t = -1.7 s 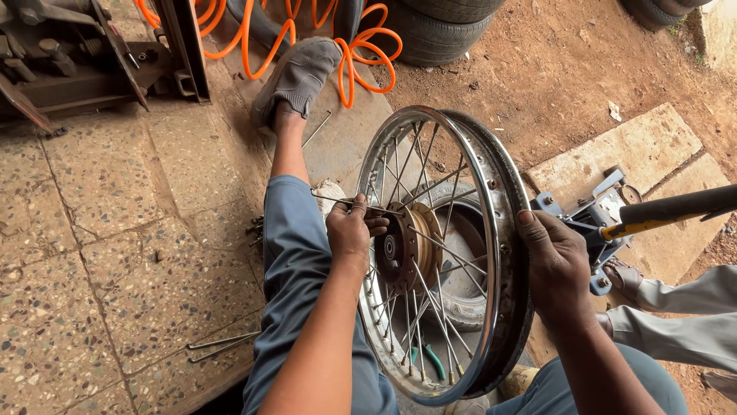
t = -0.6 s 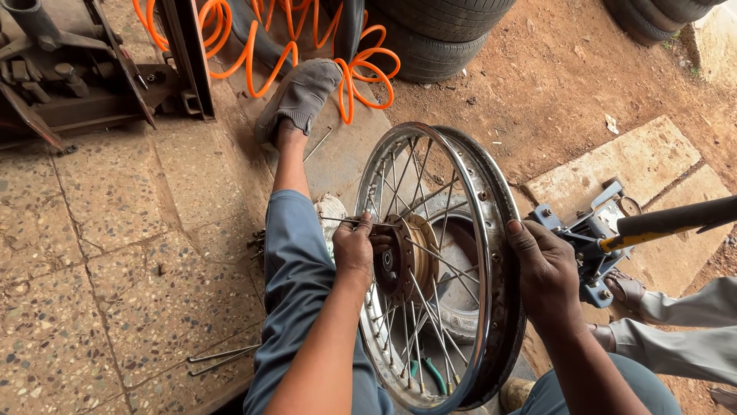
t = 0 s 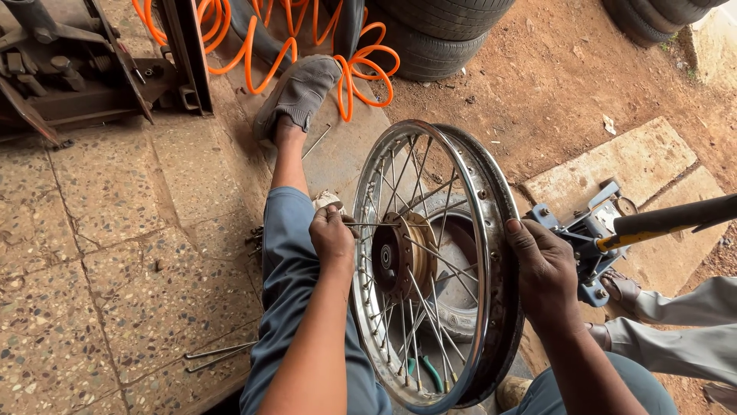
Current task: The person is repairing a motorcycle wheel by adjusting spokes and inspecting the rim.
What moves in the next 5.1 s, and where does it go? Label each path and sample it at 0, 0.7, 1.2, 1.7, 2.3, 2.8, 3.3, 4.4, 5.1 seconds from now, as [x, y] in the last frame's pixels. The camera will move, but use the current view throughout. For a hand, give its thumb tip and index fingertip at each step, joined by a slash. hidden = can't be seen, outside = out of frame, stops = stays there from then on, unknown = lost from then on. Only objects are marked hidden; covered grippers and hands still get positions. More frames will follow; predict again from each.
thin metal spoke: [357, 224] [357, 221] [356, 223] [358, 233] [359, 232] [358, 233] [360, 231] [360, 233] [380, 239]
left hand: [331, 205]/[345, 205] [325, 200]/[341, 209] [317, 213]/[338, 217] [319, 235]/[336, 234] [321, 235]/[340, 234] [325, 230]/[340, 232] [330, 226]/[347, 234] [335, 228]/[348, 233] [344, 231]/[356, 236]
right hand: [515, 224]/[499, 240] [516, 223]/[499, 241] [517, 223]/[498, 239] [514, 220]/[495, 229] [510, 225]/[496, 245] [509, 221]/[494, 237] [516, 220]/[498, 235] [508, 225]/[496, 244] [522, 240]/[519, 239]

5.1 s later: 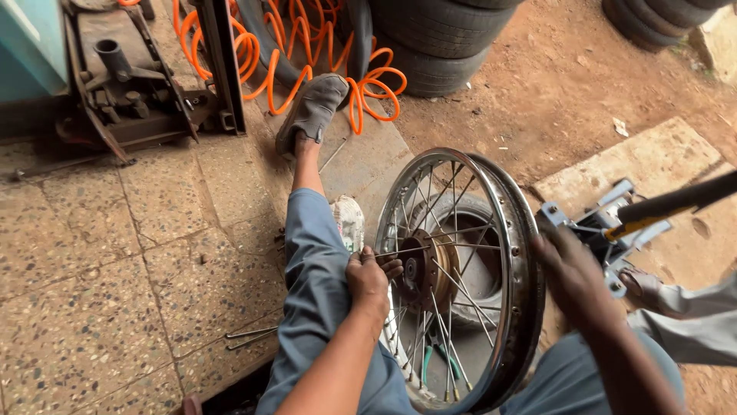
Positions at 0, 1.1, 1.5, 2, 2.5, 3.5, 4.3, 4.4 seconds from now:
chrome spoked motorcycle wheel: [457, 280] [450, 261] [451, 261] [462, 256] [454, 252] [459, 250] stops
thin metal spoke: [395, 252] [389, 254] [389, 253] [405, 251] [401, 246] [407, 244] stops
left hand: [361, 247]/[373, 251] [360, 246]/[371, 250] [364, 243]/[374, 251] [389, 254]/[389, 252] [373, 252]/[387, 245] [386, 251]/[401, 242] [400, 250]/[407, 245] [402, 250]/[406, 246]
right hand: [523, 240]/[523, 241] [477, 279]/[510, 248] [479, 279]/[513, 242] [496, 267]/[526, 228] [516, 239]/[502, 233] [458, 261]/[449, 241] [449, 262]/[445, 252] [447, 260]/[442, 255]

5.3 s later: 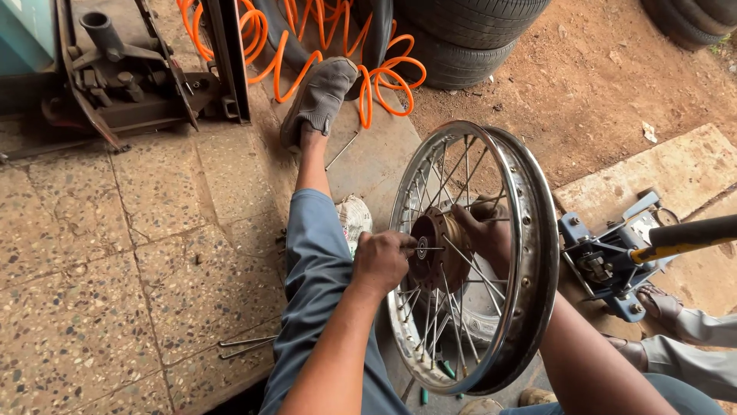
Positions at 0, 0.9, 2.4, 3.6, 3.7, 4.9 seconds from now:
left hand: [413, 248]/[416, 245] [402, 252]/[419, 247] [389, 239]/[394, 233] [427, 258]/[426, 255] stops
right hand: [454, 210]/[468, 226] [466, 245]/[471, 229] [524, 159]/[527, 180] [499, 181]/[524, 190] stops

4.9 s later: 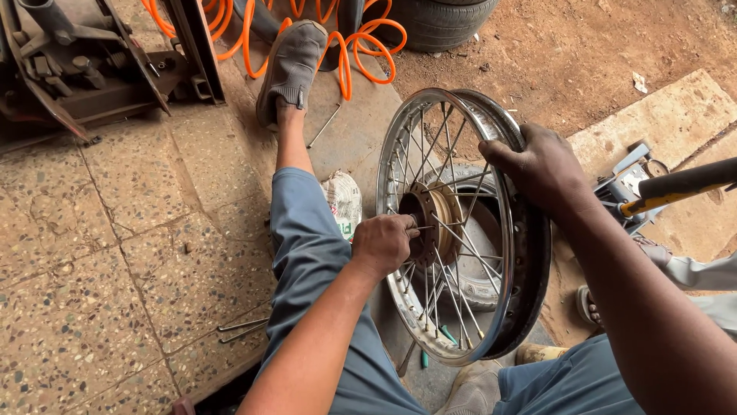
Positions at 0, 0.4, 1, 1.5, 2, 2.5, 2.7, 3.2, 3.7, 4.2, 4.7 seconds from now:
thin metal spoke: [417, 228] [398, 234] [393, 236] [393, 226] [392, 224] [397, 241] [404, 238] [406, 236] [403, 236] [403, 237] [398, 228]
left hand: [411, 228]/[414, 229] [388, 197]/[389, 210] [351, 179]/[382, 195] [364, 203]/[367, 212] [347, 224]/[359, 235] [379, 214]/[382, 232] [394, 236]/[386, 240] [397, 238]/[393, 239] [394, 239]/[393, 241] [392, 242]/[390, 237] [375, 231]/[377, 225]
right hand: [484, 146]/[510, 155] [487, 150]/[510, 160] [482, 156]/[503, 158] [486, 147]/[507, 156] [491, 145]/[518, 154] [483, 171]/[505, 172] [481, 165]/[501, 172] [475, 163]/[500, 166] [475, 164]/[505, 169] [478, 163]/[504, 167] [477, 157]/[501, 163]

